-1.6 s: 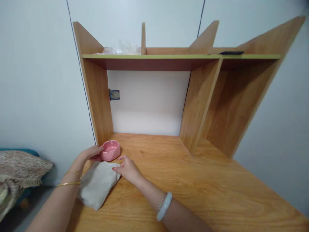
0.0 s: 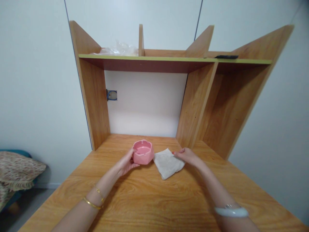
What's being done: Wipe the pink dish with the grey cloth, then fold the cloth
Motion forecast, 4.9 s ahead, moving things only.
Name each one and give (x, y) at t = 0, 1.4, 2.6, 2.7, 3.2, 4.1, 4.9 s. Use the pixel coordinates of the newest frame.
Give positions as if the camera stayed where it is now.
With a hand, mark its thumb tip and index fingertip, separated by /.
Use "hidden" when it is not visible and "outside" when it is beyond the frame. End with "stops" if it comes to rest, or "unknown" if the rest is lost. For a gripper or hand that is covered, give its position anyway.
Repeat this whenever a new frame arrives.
pink faceted dish: (143, 152) (143, 160) (147, 161) (148, 161) (147, 161) (150, 159) (150, 163)
grey cloth: (168, 164) (170, 171) (173, 175) stops
left hand: (138, 148)/(141, 151) (139, 154)/(138, 150) (147, 165)/(145, 149) (149, 167)/(147, 150) (146, 165)/(144, 148) (149, 167)/(144, 148) (149, 169)/(142, 145)
right hand: (173, 155)/(180, 159) (159, 149)/(157, 146) (151, 167)/(155, 168) (151, 167)/(154, 166) (154, 159)/(157, 160) (155, 160)/(157, 159) (155, 162)/(158, 163)

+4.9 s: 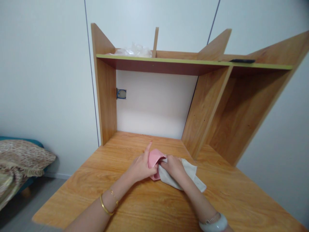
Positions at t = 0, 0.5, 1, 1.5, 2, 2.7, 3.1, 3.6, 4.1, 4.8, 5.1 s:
left hand: (156, 167)/(150, 144) (161, 173)/(149, 148) (156, 167)/(154, 148) (159, 167)/(152, 145) (159, 174)/(153, 148) (156, 176)/(156, 150) (160, 176)/(156, 150) (159, 175)/(156, 150) (155, 178)/(158, 153) (162, 172)/(151, 147) (159, 172)/(152, 147)
right hand: (161, 162)/(164, 163) (161, 159)/(163, 164) (161, 159)/(164, 160) (163, 158)/(163, 159) (161, 161)/(164, 165) (165, 157)/(166, 157) (162, 154)/(166, 152) (164, 159)/(165, 159) (163, 158)/(164, 159) (165, 156)/(165, 160) (163, 159)/(164, 161)

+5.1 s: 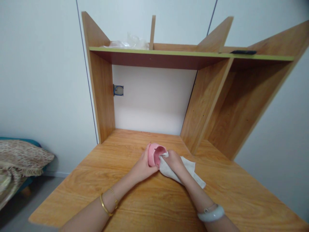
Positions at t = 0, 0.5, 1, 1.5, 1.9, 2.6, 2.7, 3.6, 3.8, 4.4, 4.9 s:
pink faceted dish: (156, 155) (155, 159) (156, 162) (153, 160) (155, 156) (154, 164) (154, 161) (156, 155) (156, 154) (152, 150) (155, 154)
grey cloth: (180, 170) (180, 171) (183, 171) (180, 173) (180, 173) (181, 171) (182, 172) (176, 174) (175, 174) (174, 174) (174, 176)
left hand: (158, 168)/(150, 144) (154, 170)/(150, 145) (156, 172)/(154, 147) (151, 166)/(148, 142) (157, 164)/(149, 145) (152, 169)/(154, 148) (156, 165)/(149, 143) (153, 165)/(148, 141) (153, 164)/(148, 140) (151, 159)/(145, 137) (154, 167)/(152, 141)
right hand: (162, 156)/(163, 157) (162, 154)/(164, 151) (162, 152)/(165, 148) (160, 157)/(160, 157) (161, 157)/(161, 160) (160, 155)/(161, 155) (163, 154)/(163, 154) (163, 152)/(164, 155) (163, 151)/(165, 155) (156, 153)/(160, 151) (157, 158)/(156, 161)

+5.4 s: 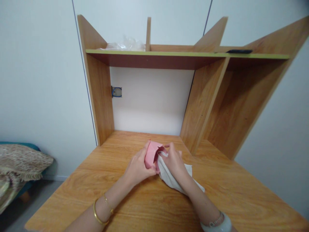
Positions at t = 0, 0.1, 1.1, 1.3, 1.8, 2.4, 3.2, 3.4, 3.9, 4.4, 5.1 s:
pink faceted dish: (154, 155) (154, 155) (155, 161) (156, 162) (153, 154) (155, 160) (156, 154) (153, 155) (154, 155) (157, 156) (155, 153)
left hand: (154, 167)/(149, 141) (154, 166)/(149, 141) (156, 170)/(154, 146) (156, 172)/(154, 147) (156, 163)/(144, 141) (156, 169)/(153, 146) (162, 170)/(149, 142) (159, 167)/(148, 143) (159, 167)/(149, 143) (157, 170)/(152, 144) (159, 165)/(145, 141)
right hand: (161, 151)/(163, 148) (161, 152)/(163, 148) (163, 150)/(171, 151) (161, 154)/(168, 159) (163, 152)/(164, 157) (164, 152)/(167, 155) (165, 148)/(169, 154) (159, 152)/(166, 155) (159, 156)/(163, 156) (166, 148)/(167, 152) (165, 149)/(168, 155)

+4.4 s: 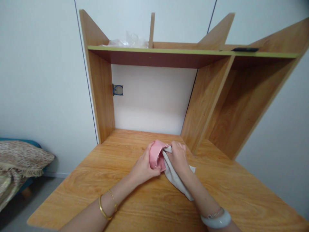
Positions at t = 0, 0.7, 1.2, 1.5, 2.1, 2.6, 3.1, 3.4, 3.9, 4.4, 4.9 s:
grey cloth: (176, 177) (175, 176) (173, 178) (174, 182) (174, 181) (172, 179) (170, 181) (172, 184) (174, 188) (174, 188) (173, 183)
left hand: (159, 169)/(154, 143) (160, 164)/(146, 140) (158, 167)/(150, 142) (158, 172)/(153, 146) (157, 172)/(153, 145) (160, 165)/(144, 140) (159, 164)/(147, 140) (161, 169)/(152, 142) (157, 171)/(152, 144) (160, 169)/(152, 145) (160, 166)/(148, 141)
right hand: (167, 148)/(168, 151) (166, 149)/(169, 155) (162, 151)/(164, 150) (166, 151)/(166, 140) (163, 151)/(167, 156) (164, 150)/(163, 157) (161, 153)/(161, 160) (165, 152)/(168, 157) (166, 150)/(167, 150) (165, 153)/(168, 158) (164, 149)/(165, 156)

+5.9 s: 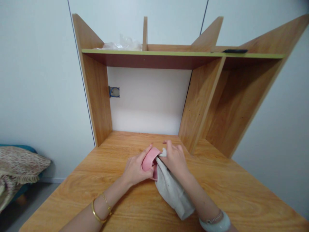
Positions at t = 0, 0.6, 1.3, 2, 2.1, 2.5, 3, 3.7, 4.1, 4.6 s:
pink faceted dish: (151, 160) (153, 149) (153, 156) (154, 153) (155, 151) (151, 152) (153, 158) (153, 151) (153, 157) (153, 161)
grey cloth: (172, 189) (170, 183) (168, 190) (170, 188) (170, 188) (165, 188) (168, 191) (167, 188) (167, 191) (168, 192)
left hand: (152, 168)/(151, 146) (152, 160)/(140, 140) (158, 170)/(148, 146) (152, 157)/(145, 143) (154, 160)/(146, 144) (156, 164)/(144, 144) (158, 170)/(151, 151) (155, 163)/(146, 143) (154, 167)/(149, 147) (154, 172)/(152, 151)
right hand: (160, 152)/(162, 146) (163, 148)/(166, 142) (160, 154)/(166, 139) (164, 148)/(169, 135) (165, 146)/(170, 135) (157, 152)/(160, 143) (163, 151)/(168, 136) (163, 146)/(168, 136) (162, 153)/(167, 139) (163, 151)/(165, 135)

